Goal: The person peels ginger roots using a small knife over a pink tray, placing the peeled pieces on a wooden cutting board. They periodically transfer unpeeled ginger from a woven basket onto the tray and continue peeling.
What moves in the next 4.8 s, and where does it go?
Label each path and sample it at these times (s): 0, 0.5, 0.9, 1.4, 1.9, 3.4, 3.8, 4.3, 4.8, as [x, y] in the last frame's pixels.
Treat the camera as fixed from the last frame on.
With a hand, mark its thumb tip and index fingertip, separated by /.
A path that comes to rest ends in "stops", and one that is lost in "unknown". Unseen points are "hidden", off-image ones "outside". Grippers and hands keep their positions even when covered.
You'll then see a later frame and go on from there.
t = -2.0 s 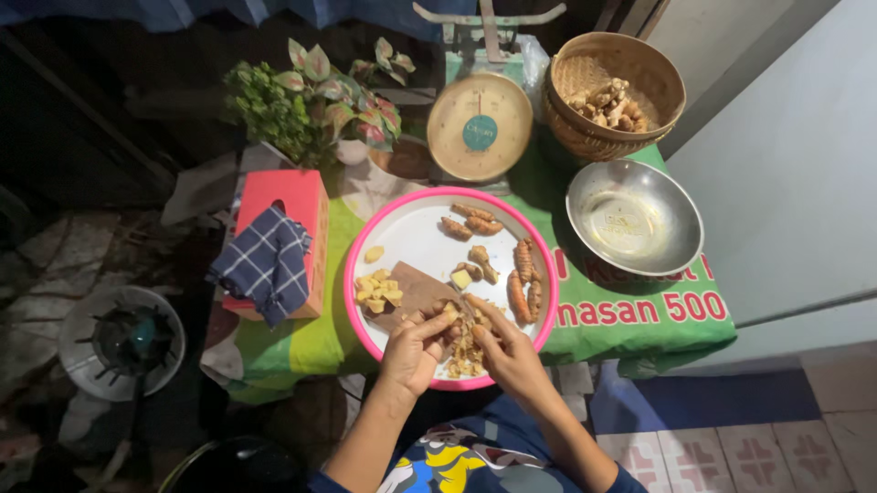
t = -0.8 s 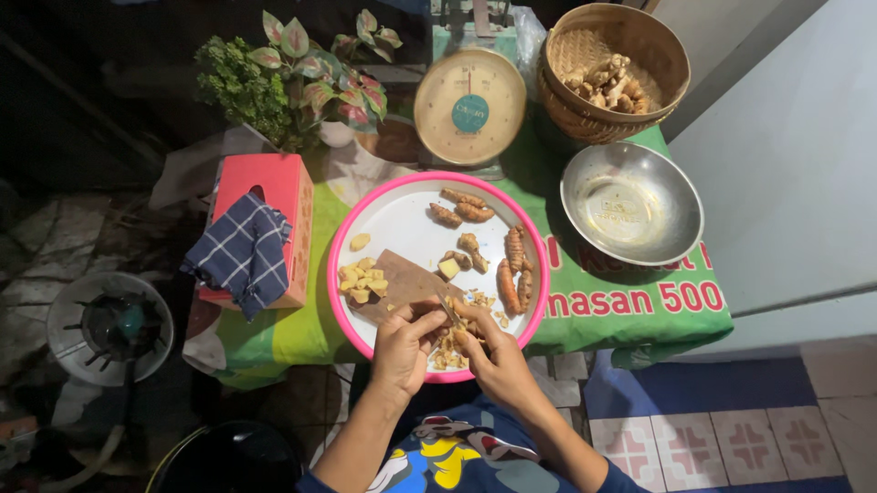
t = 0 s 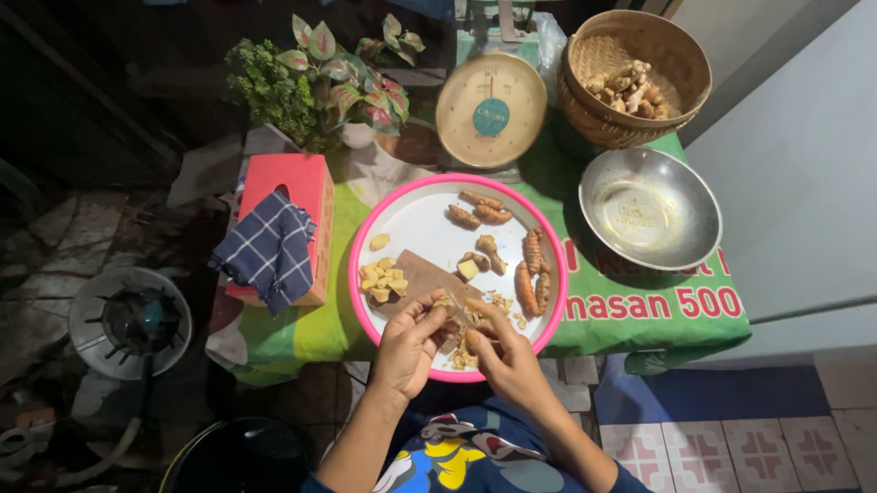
small metal knife: [463, 319] [451, 320] [457, 318] [468, 318] [488, 327] [488, 313] [477, 308] [457, 321] [459, 319]
left hand: [436, 313]/[440, 298] [439, 315]/[445, 300] [448, 316]/[452, 306] [458, 319]/[463, 308] [446, 315]/[458, 304] [444, 316]/[448, 299] [440, 311]/[446, 298] [440, 316]/[436, 303] [447, 323]/[443, 309]
right hand: [471, 338]/[467, 305] [463, 347]/[458, 313] [463, 338]/[460, 316] [473, 322]/[463, 313] [495, 311]/[481, 312] [501, 311]/[484, 306] [483, 320]/[480, 302] [463, 344]/[457, 306] [464, 330]/[458, 316]

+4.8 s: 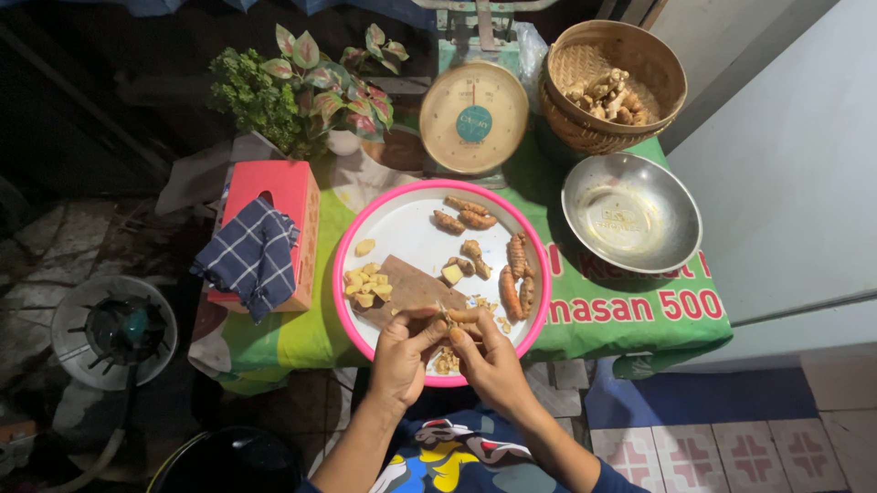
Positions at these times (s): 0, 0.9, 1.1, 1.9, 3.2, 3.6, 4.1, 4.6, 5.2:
right hand: [454, 332]/[448, 318] [448, 348]/[448, 308] [449, 348]/[448, 312] [459, 341]/[454, 321] [454, 346]/[452, 307] stops

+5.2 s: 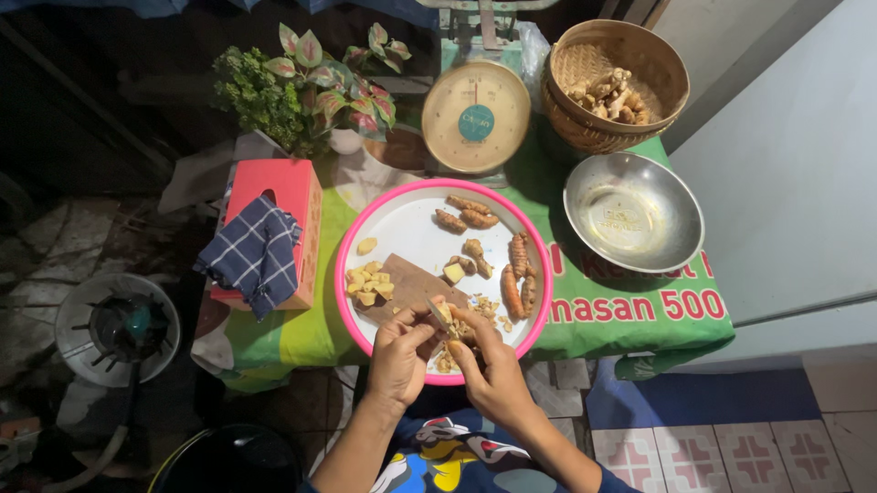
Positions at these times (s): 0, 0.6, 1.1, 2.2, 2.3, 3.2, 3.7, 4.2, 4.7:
small metal knife: [444, 322] [482, 315] [459, 319] [450, 317] [449, 314] [488, 331] [444, 323] stops
right hand: [453, 346]/[454, 308] [490, 319]/[475, 333] [460, 342]/[461, 296] [455, 334]/[454, 316] [457, 332]/[455, 320] [496, 300]/[481, 320] [455, 347]/[454, 311] stops

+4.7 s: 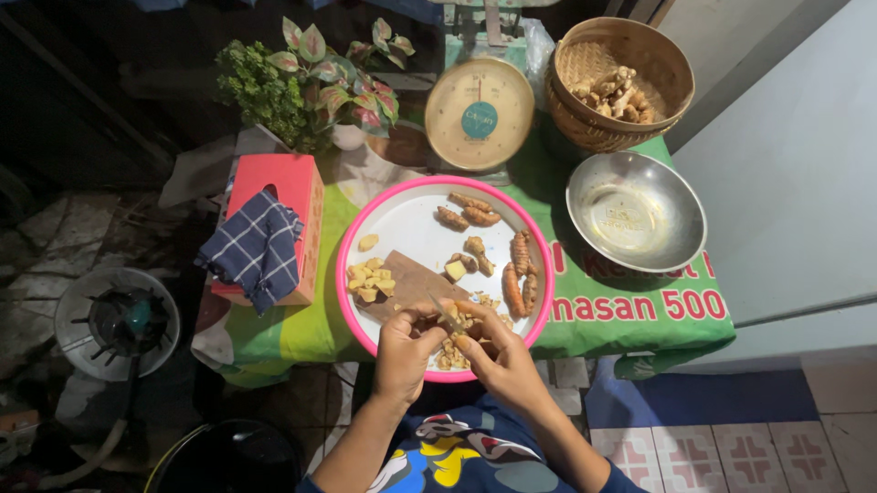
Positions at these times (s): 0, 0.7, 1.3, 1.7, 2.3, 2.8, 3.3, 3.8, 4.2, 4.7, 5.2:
small metal knife: [451, 318] [455, 320] [497, 323] [495, 329] [485, 321] [491, 329] [476, 310] [449, 325] [448, 326] [450, 325] [454, 320]
small ginger piece: [448, 319] [451, 319] [377, 291] hidden hidden hidden hidden hidden hidden hidden hidden
cut ginger chunk: [455, 270] [455, 270] [455, 270] [455, 270] [455, 270] [441, 271] [435, 306] [443, 310] stops
left hand: [447, 328]/[446, 307] [451, 332]/[454, 319] [379, 305]/[373, 285] [394, 308]/[383, 274] [446, 283]/[440, 254] [442, 282]/[440, 256] [432, 315]/[433, 298] [439, 330]/[444, 303] [442, 333]/[446, 304] [447, 331]/[449, 306] [448, 333]/[452, 311]
right hand: [461, 343]/[458, 309] [457, 338]/[457, 313] [487, 316]/[479, 318] [481, 327]/[477, 323] [473, 331]/[478, 319] [477, 328]/[476, 336] [480, 316]/[462, 311] [460, 347]/[458, 308] [461, 351]/[456, 316] [459, 346]/[453, 319] [467, 340]/[456, 316]

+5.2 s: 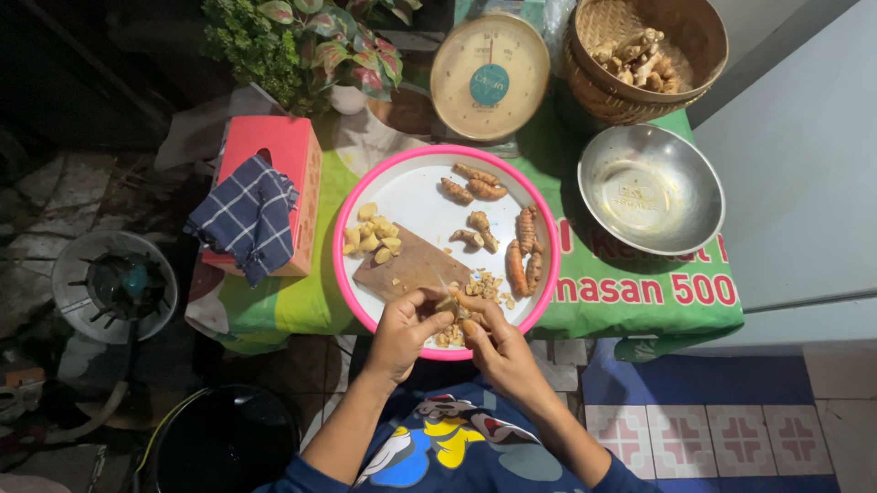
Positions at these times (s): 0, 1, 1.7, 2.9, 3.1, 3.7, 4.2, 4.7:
small metal knife: [455, 304] [480, 302] [450, 309] [456, 301] [464, 303] [473, 300] [456, 305] [458, 304]
right hand: [467, 324]/[457, 300] [494, 309]/[479, 304] [461, 336]/[455, 298] [470, 329]/[463, 300] [474, 320]/[465, 301] [475, 321]/[478, 301] [462, 328]/[460, 294] [465, 328]/[460, 295]

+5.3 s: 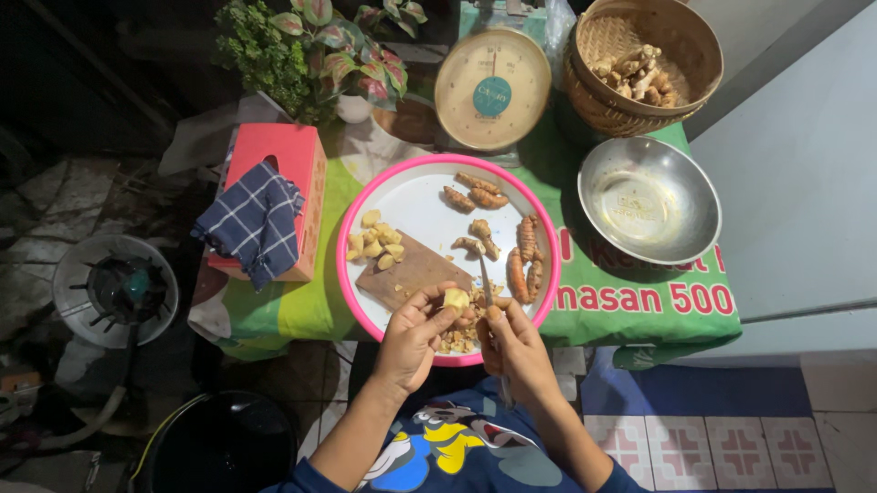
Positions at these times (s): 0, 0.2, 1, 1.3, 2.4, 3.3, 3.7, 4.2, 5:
small metal knife: [489, 304] [469, 306] [469, 309] [458, 309] [474, 307] [455, 308] [457, 303] [476, 308] [456, 305]
right hand: [493, 309]/[483, 310] [473, 332]/[476, 302] [474, 333]/[468, 299] [469, 335]/[467, 300] [480, 329]/[475, 294] [464, 335]/[461, 301] [463, 327]/[463, 301] [488, 314]/[472, 300] [464, 330]/[462, 304]

